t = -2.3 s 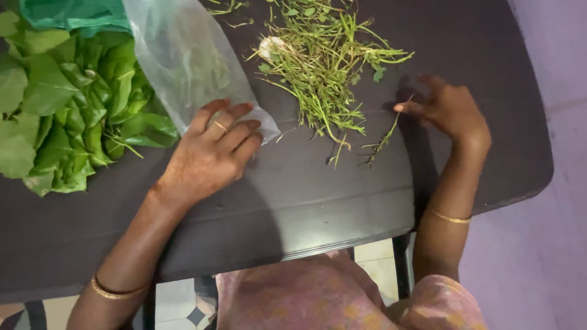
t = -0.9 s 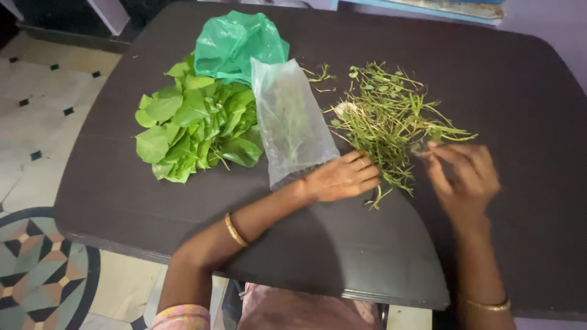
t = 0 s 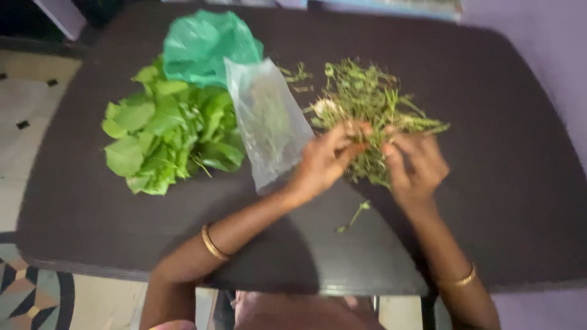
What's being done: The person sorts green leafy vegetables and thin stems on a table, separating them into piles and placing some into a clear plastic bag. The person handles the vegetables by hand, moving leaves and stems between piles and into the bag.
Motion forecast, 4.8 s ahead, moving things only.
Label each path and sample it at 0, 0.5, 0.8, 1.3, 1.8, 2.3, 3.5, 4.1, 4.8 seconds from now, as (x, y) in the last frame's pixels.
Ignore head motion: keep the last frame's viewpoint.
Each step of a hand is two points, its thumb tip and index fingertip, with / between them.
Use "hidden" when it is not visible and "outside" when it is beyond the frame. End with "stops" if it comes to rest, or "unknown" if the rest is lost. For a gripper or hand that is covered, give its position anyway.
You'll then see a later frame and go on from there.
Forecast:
clear plastic bag: (268, 121) (268, 121) (268, 121) (268, 121) (259, 116) (253, 117) (254, 116) (260, 118) (262, 121)
bunch of thin green stems: (374, 154) (370, 160) (366, 175) (323, 208) (303, 190) (298, 181) hidden hidden hidden
left hand: (357, 146)/(363, 126) (368, 172)/(381, 154) (358, 165)/(367, 152) (281, 186)/(297, 155) (275, 150)/(271, 142) (255, 153)/(259, 142) (266, 168)/(276, 163) (278, 176)/(288, 166) (265, 143)/(257, 137)
right hand: (386, 145)/(392, 137) (380, 162)/(374, 148) (374, 170)/(382, 137) (328, 210)/(310, 197) (296, 179)/(287, 165) (300, 176)/(291, 158) (259, 112)/(251, 89) (247, 138)/(236, 112) (346, 158)/(347, 134)

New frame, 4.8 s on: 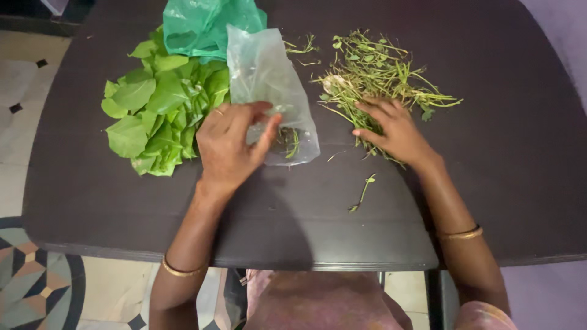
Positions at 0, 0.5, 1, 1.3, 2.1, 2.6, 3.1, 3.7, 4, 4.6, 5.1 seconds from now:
small green sprig: (363, 192) (363, 192) (359, 191) (344, 199) (292, 177) hidden hidden hidden hidden hidden hidden
small bunch of green stems: hidden hidden hidden hidden hidden hidden hidden hidden (343, 148) (333, 156) (318, 149)
left hand: (274, 118)/(266, 111) (343, 207)/(341, 195) (339, 210)/(357, 206) (332, 199)/(342, 195) (285, 182)/(292, 179) (292, 140)/(282, 123) (331, 166)/(331, 142) (328, 166)/(336, 158) (326, 157)/(339, 147) (325, 163)/(332, 151) (315, 151)/(320, 145)
right hand: (354, 133)/(355, 108) (347, 115)/(361, 104) (379, 92)/(379, 90) (395, 89)/(399, 89) (345, 123)/(348, 117) (337, 124)/(343, 117) (393, 97)/(390, 96) (361, 136)/(368, 128) (367, 131)/(367, 125) (351, 137)/(353, 130) (327, 164)/(325, 144)

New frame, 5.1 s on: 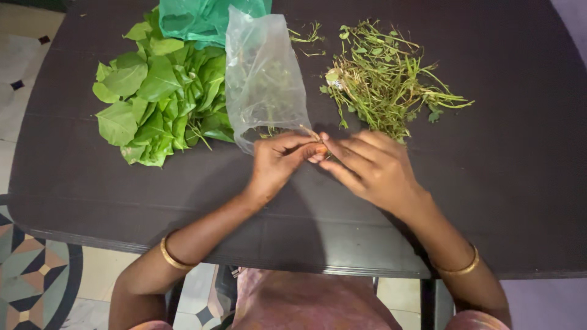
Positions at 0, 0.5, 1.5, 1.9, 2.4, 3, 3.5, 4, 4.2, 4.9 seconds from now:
clear plastic bag: (265, 81) (265, 81) (273, 70) (260, 69) (268, 88) stops
small bunch of green stems: (321, 145) (300, 175) hidden hidden hidden hidden hidden hidden hidden hidden
small bunch of rooted green stems: hidden hidden hidden hidden (380, 97) (330, 160) (346, 169) (336, 157) (333, 153) (328, 170)
left hand: (318, 146)/(323, 141) (289, 128)/(261, 125) (274, 132)/(283, 125) (245, 104)/(242, 101) (328, 199)/(335, 193) (333, 164)/(331, 134) (336, 170)/(348, 153) (329, 159)/(340, 162) (328, 160)/(337, 155) (321, 163)/(330, 144)
right hand: (329, 161)/(328, 139) (309, 187)/(296, 163) (285, 92)/(286, 66) (280, 148)/(267, 136) (393, 100)/(389, 93) (356, 165)/(356, 160) (394, 101)/(393, 99) (363, 128)/(367, 122) (343, 147)/(341, 139) (338, 170)/(337, 160)

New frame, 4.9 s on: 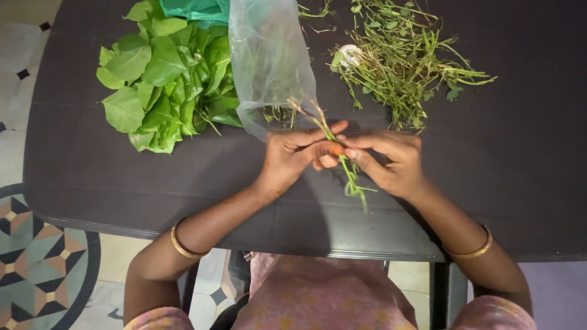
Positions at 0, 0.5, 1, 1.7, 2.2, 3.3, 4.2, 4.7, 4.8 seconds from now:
clear plastic bag: (272, 66) (272, 66) (270, 63) (271, 54) (263, 58) (268, 79) stops
small bunch of rooted green stems: (338, 151) (333, 180) (326, 150) hidden hidden hidden hidden hidden hidden
small bunch of leafy stems: hidden hidden hidden hidden hidden (374, 102) (377, 119) (367, 127) (365, 125)
left hand: (329, 144)/(338, 124) (276, 144)/(255, 123) (255, 108)/(278, 89) (269, 119)/(291, 104) (238, 81)/(241, 78) (355, 114)/(356, 90) (347, 119)/(347, 105) (341, 117)/(341, 112) (338, 115)/(338, 110)
right hand: (348, 151)/(347, 140) (340, 184)/(328, 173) (324, 140)/(315, 119) (277, 95)/(266, 70) (323, 135)/(319, 131) (379, 111)/(380, 101) (376, 121)/(378, 110) (382, 113)/(384, 101) (383, 114)/(383, 97)

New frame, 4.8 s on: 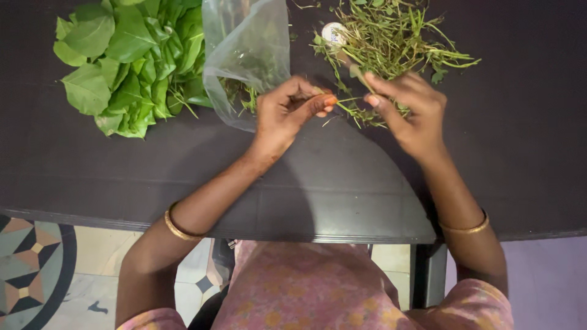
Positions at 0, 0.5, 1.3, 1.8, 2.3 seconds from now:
clear plastic bag: (247, 57) (247, 57) (247, 57) (247, 57) (243, 33)
small bunch of leafy stems: (351, 109) (341, 106) (336, 127) (290, 155) (276, 126)
left hand: (324, 98)/(323, 94) (327, 102)/(331, 91) (304, 90)/(316, 88) (251, 98)/(234, 82) (252, 101)/(260, 54)
right hand: (369, 98)/(370, 80) (347, 124)/(350, 106) (341, 138)/(342, 131) (290, 151)/(274, 144) (273, 101)/(265, 83)

